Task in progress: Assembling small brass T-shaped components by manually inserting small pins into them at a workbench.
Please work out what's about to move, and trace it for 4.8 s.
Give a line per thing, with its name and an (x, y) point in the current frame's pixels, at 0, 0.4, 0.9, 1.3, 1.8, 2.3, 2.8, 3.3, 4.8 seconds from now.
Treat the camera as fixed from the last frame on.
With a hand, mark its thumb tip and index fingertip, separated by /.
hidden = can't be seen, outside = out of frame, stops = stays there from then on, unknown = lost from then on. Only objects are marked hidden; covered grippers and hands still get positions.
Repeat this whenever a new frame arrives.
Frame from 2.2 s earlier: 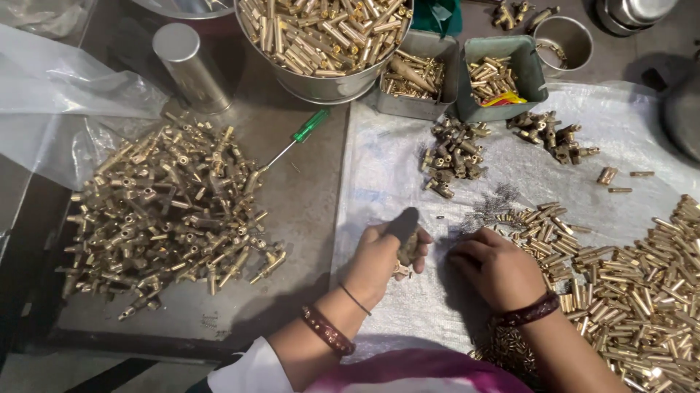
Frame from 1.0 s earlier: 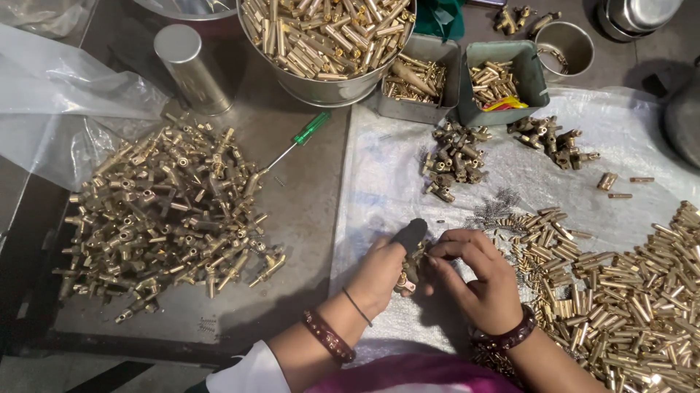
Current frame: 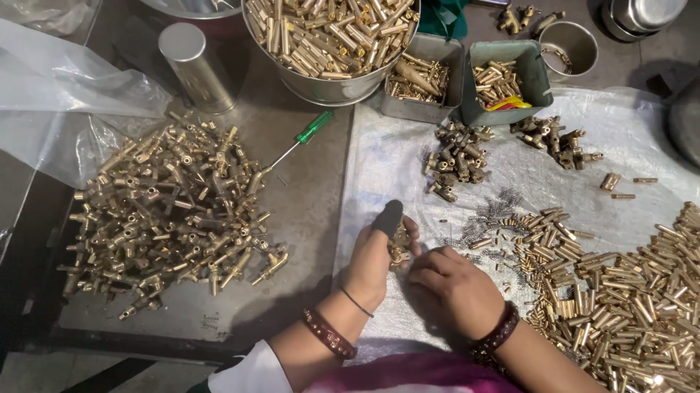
handful of brass T-fittings: (400, 247) (415, 251) (422, 278) (418, 276) (411, 267) (409, 258) (383, 246) (426, 288) (415, 284)
brass T-fitting: (443, 191) (443, 191) (455, 191) (441, 222) (424, 226) (428, 249) (380, 213) (443, 274) hidden
left hand: (393, 209)/(413, 231) (428, 245)/(434, 242) (431, 258)/(448, 263) (429, 242)/(444, 237) (419, 246)/(432, 239) (426, 272)/(440, 247) (389, 231)/(395, 209) (445, 286)/(457, 276) (437, 251)/(443, 271)
right hand: (416, 291)/(410, 276) (461, 243)/(466, 232) (455, 204)/(468, 187) (459, 228)/(454, 213) (455, 247)/(462, 238) (443, 256)/(446, 242) (404, 304)/(407, 288) (578, 240)/(578, 228) (478, 263)/(476, 248)

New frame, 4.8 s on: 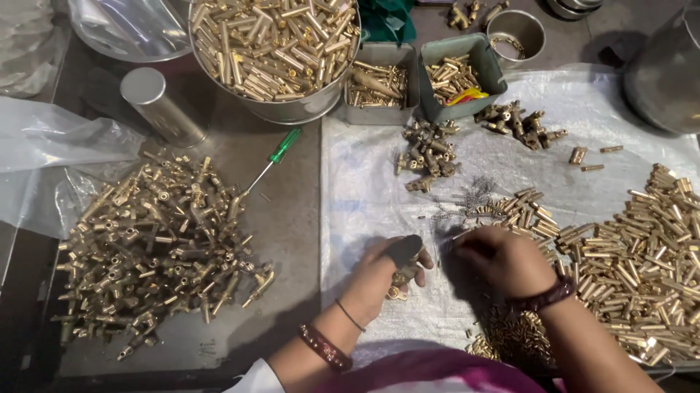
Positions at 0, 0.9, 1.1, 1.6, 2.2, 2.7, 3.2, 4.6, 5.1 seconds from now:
small cluster of brass T-fittings: (429, 153) (429, 153) (429, 153) (429, 153) (429, 153) (429, 153) (429, 153) (534, 163) (519, 223)
left hand: (417, 243)/(427, 261) (395, 226)/(414, 252) (397, 227)/(415, 252) (402, 233)/(418, 247) (410, 233)/(426, 247) (300, 193)/(286, 161) (308, 191)/(284, 161) (402, 304)/(399, 265) (424, 261)/(427, 207)
right hand: (463, 249)/(459, 234) (439, 269)/(439, 256) (448, 251)/(448, 237) (422, 258)/(420, 247) (426, 264)/(432, 254) (581, 317)/(584, 311) (562, 277)/(565, 269) (506, 154)/(521, 131) (544, 207)/(545, 188)

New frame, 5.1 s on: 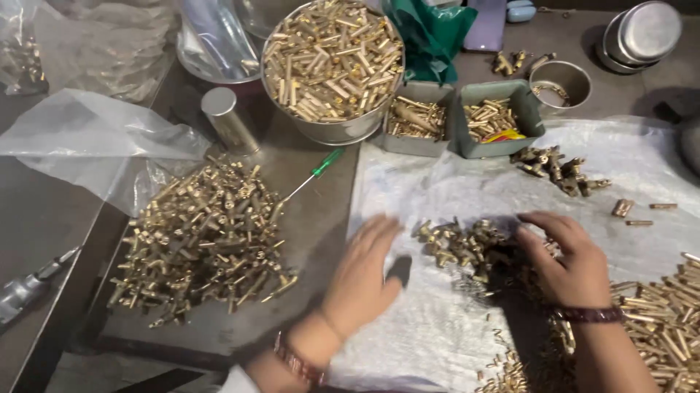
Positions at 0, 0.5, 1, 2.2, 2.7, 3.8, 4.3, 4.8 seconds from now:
small cluster of brass T-fittings: (476, 247) (461, 260) (480, 247) (459, 239) stops
brass T-fitting: hidden hidden hidden (418, 255) (421, 275) (424, 277) (413, 261) (415, 263)
left hand: (391, 275)/(398, 224) (424, 241)/(443, 208) (406, 236)/(417, 220) (404, 260)/(424, 252) (426, 296)/(438, 281) (425, 300)/(436, 275) (413, 283)/(430, 265) (417, 280)/(434, 265)
right hand: (517, 237)/(521, 219) (492, 253)/(494, 238) (535, 252)/(532, 233) (446, 234)/(444, 217) (426, 214)/(428, 204) (433, 289)/(436, 276) (536, 224)/(539, 206) (544, 243)/(548, 230)

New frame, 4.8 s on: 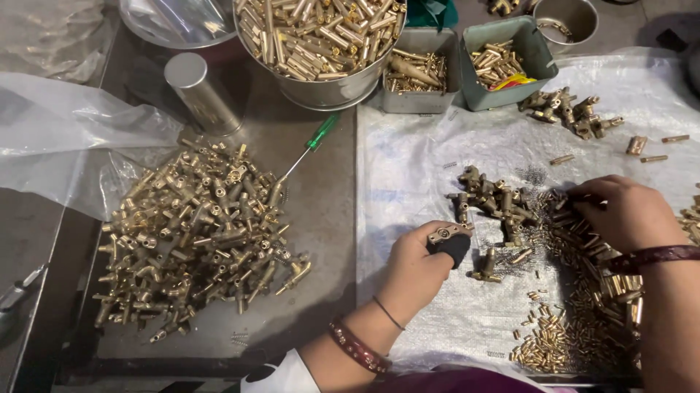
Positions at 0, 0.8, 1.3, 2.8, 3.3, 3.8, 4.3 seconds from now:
brass T-fitting: (448, 234) (453, 241) (479, 271) (459, 264) (459, 262) (459, 267) (445, 260)
left hand: (452, 251)/(469, 233) (452, 262)/(473, 243) (471, 294)/(488, 270) (458, 247)/(472, 269) (453, 232)/(471, 262) (453, 251)/(470, 261) (446, 230)/(462, 247)
right hand: (575, 203)/(577, 189) (548, 212)/(548, 195) (506, 259)/(497, 251) (543, 285)/(534, 262) (478, 277)/(477, 261) (477, 274)/(478, 260) (486, 267)/(485, 245)

